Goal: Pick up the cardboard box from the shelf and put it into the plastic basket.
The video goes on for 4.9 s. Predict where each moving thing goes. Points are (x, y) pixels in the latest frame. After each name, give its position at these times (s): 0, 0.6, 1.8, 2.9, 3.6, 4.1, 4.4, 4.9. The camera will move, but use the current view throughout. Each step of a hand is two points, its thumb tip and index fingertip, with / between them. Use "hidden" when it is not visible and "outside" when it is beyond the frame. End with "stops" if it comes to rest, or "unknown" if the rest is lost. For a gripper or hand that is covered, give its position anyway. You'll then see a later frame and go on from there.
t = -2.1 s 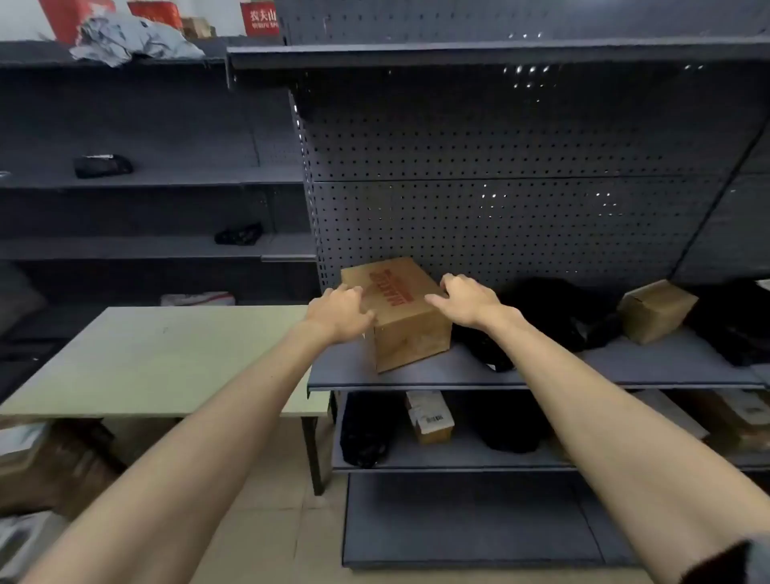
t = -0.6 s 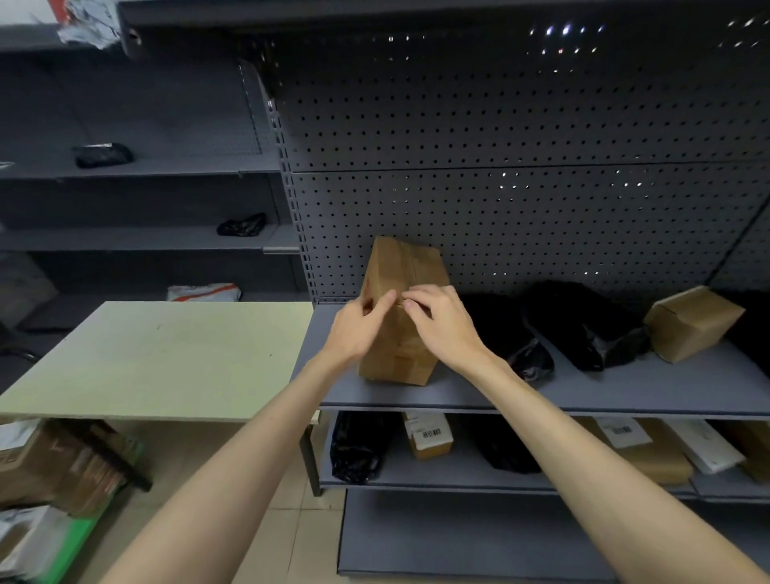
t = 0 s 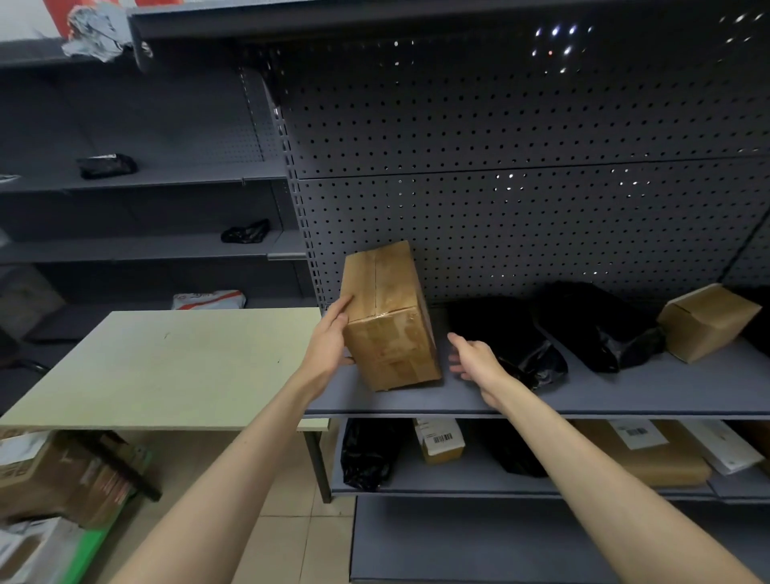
cardboard box with red print and white label: (389, 317) (397, 320) (382, 335) (394, 323) (395, 331) (389, 296) (444, 263) outside
left hand: (339, 312)/(353, 292) (331, 342)/(344, 324) (336, 320)/(319, 351) (347, 330)/(346, 314) (345, 356)/(338, 333) (336, 316)/(332, 295) (386, 278)/(381, 253) (710, 320)/(698, 277)
right hand: (450, 332)/(449, 350) (448, 330)/(452, 331) (432, 292)/(442, 286) (438, 333)/(451, 326) (444, 358)/(448, 336) (438, 324)/(443, 304) (496, 299)/(507, 277) outside

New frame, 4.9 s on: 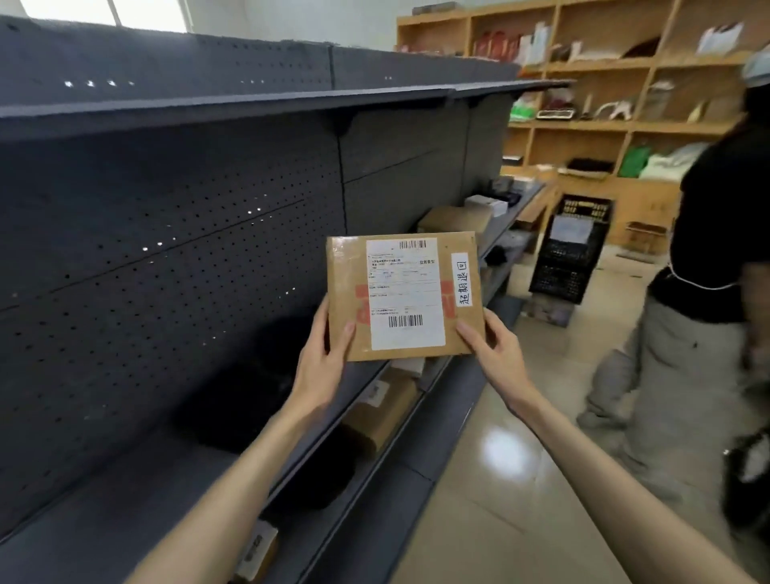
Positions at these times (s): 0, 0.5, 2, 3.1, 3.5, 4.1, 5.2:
cardboard box with red print and white label: (404, 295) (592, 215) (600, 126) (603, 121) (606, 124) (608, 143) (576, 220)
left hand: (354, 317)/(334, 290) (514, 241)/(493, 220) (567, 155)/(561, 145) (584, 138)/(577, 134) (587, 141)/(579, 139) (588, 159)/(583, 157) (565, 221)/(559, 224)
right hand: (458, 323)/(460, 305) (610, 260)/(611, 246) (624, 159)/(627, 153) (620, 147)/(624, 146) (618, 148)/(622, 147) (615, 165)/(618, 167) (587, 224)/(588, 229)

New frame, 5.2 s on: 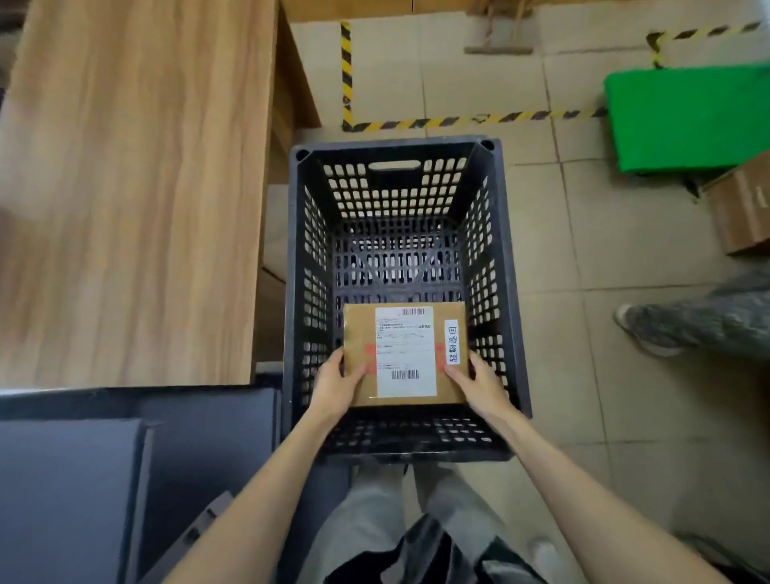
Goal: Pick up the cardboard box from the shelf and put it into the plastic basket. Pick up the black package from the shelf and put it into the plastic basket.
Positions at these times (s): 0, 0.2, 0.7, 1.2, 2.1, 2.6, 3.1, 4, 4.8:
cardboard box with red print and white label: (404, 353) (401, 359) (396, 365) (411, 410) hidden hidden hidden hidden hidden
left hand: (365, 362)/(350, 346) (363, 367)/(347, 355) (365, 363)/(346, 348) (328, 226)/(313, 237) unknown
right hand: (445, 365)/(450, 350) (441, 370)/(445, 362) (435, 361)/(444, 352) (389, 191)/(406, 192) unknown

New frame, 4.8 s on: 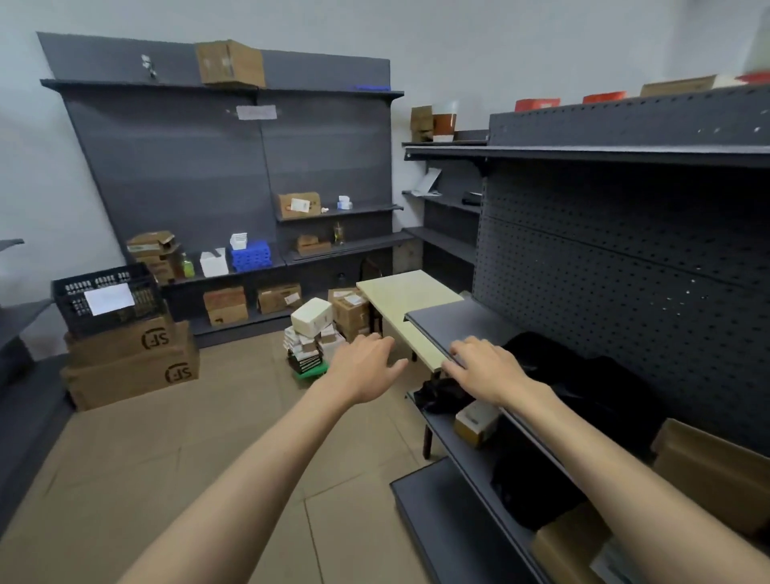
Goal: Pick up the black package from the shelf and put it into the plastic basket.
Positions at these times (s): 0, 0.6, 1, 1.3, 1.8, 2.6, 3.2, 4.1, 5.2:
black package with white label: (535, 359) (535, 359) (535, 359) (535, 359) (520, 356) (500, 329) (491, 337) (505, 335) (519, 298)
left hand: (406, 358)/(388, 355) (461, 311)/(456, 305) (500, 331)/(501, 325) (503, 346)/(512, 339) (499, 360)/(512, 354) (488, 326)/(502, 312) (479, 318)/(485, 323) (486, 329)/(494, 331) (494, 294)/(504, 289)
right hand: (442, 359)/(452, 356) (488, 321)/(499, 323) (533, 345)/(547, 352) (526, 354)/(537, 367) (511, 361)/(539, 371) (496, 326)/(500, 325) (501, 352)/(499, 356) (508, 349)/(521, 347) (521, 314)/(538, 307)

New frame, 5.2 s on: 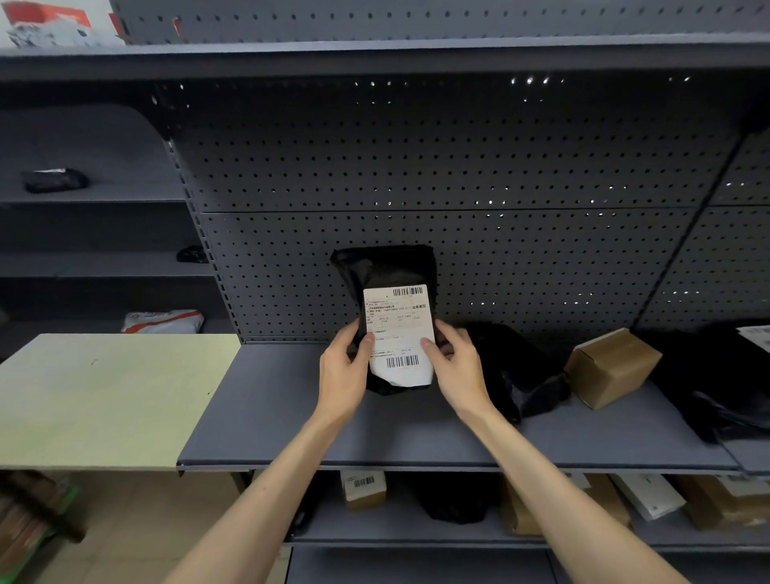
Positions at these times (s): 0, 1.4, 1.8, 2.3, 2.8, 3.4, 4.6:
black package with white label: (391, 318) (389, 393) stops
black package with white label and handwriting: (517, 370) (517, 370) (517, 370) (500, 370) (500, 370) (515, 379) (508, 374)
left hand: (369, 336)/(371, 318) (444, 365)/(436, 342) (524, 377)/(514, 349) (513, 388)/(500, 370) (519, 386)/(493, 356) (503, 389)/(499, 371) (505, 388)/(500, 380)
right hand: (425, 341)/(430, 317) (481, 357)/(486, 341) (553, 369)/(559, 357) (552, 366)/(552, 370) (527, 377)/(531, 371) (558, 383)/(544, 380) (544, 400)/(543, 398)

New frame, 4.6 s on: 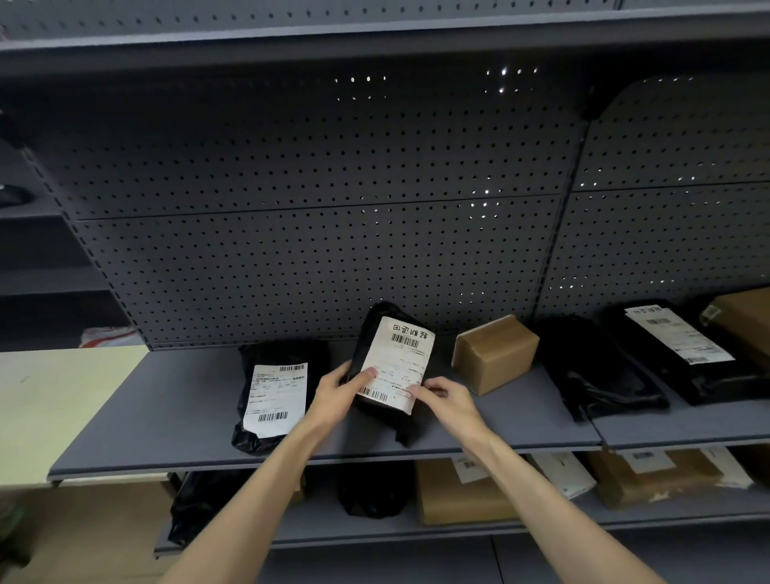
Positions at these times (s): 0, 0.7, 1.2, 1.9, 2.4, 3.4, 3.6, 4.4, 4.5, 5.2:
black package with white label and handwriting: (392, 366) (404, 365) (406, 349) (403, 335) (394, 283) (521, 270) (640, 305) outside outside outside
left hand: (372, 379)/(372, 371) (371, 347)/(348, 341) (408, 370)/(390, 361) (381, 336)/(381, 326) (363, 287)/(374, 280) (493, 273)/(493, 260) (604, 301)/(612, 285) outside outside outside
right hand: (410, 389)/(416, 387) (432, 361)/(433, 361) (419, 374)/(417, 373) (431, 338)/(426, 328) (429, 293)/(420, 277) (557, 282)/(550, 270) (697, 321)/(683, 309) unknown

